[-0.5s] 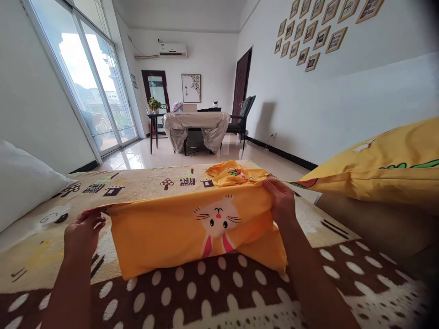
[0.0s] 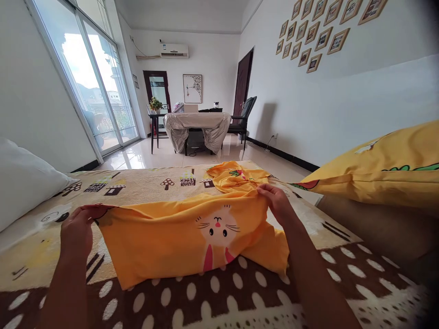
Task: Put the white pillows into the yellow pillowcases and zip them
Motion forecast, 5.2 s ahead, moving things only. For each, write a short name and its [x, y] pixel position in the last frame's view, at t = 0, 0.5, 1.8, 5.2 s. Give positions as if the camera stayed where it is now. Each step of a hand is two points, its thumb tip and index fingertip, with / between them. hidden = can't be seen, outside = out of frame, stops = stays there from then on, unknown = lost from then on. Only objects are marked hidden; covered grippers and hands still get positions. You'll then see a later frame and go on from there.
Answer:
right hand: [255, 188]/[257, 191] [234, 218]/[234, 216] [233, 217]/[230, 218] unknown

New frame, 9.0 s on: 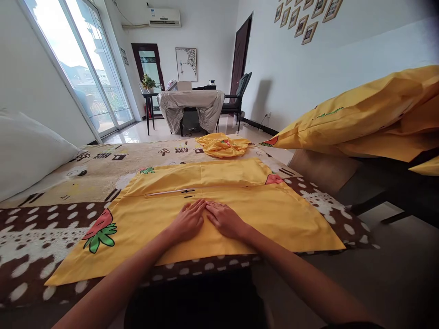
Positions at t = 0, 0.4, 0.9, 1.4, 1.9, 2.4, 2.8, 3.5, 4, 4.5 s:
left hand: [203, 216]/[206, 204] [170, 209]/[173, 199] [198, 207]/[199, 197] [194, 207]/[195, 197] unknown
right hand: [207, 216]/[203, 206] [233, 206]/[233, 195] [205, 208]/[204, 197] [206, 208]/[205, 196] unknown

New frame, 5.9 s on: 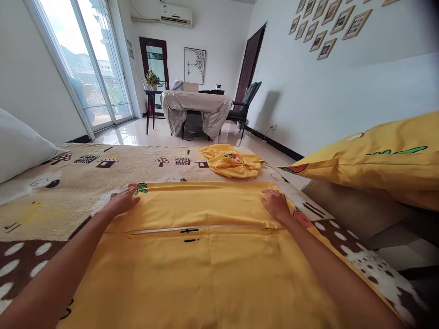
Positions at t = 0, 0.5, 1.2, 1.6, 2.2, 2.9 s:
yellow pillowcase with rabbit print: [198, 245] [202, 248] [199, 250] [200, 252] [202, 265] [199, 271]
right hand: [261, 197]/[257, 194] [214, 224]/[212, 227] [208, 236]/[209, 237] [207, 236]/[205, 235] [199, 251]/[202, 255] [200, 266]/[209, 269]

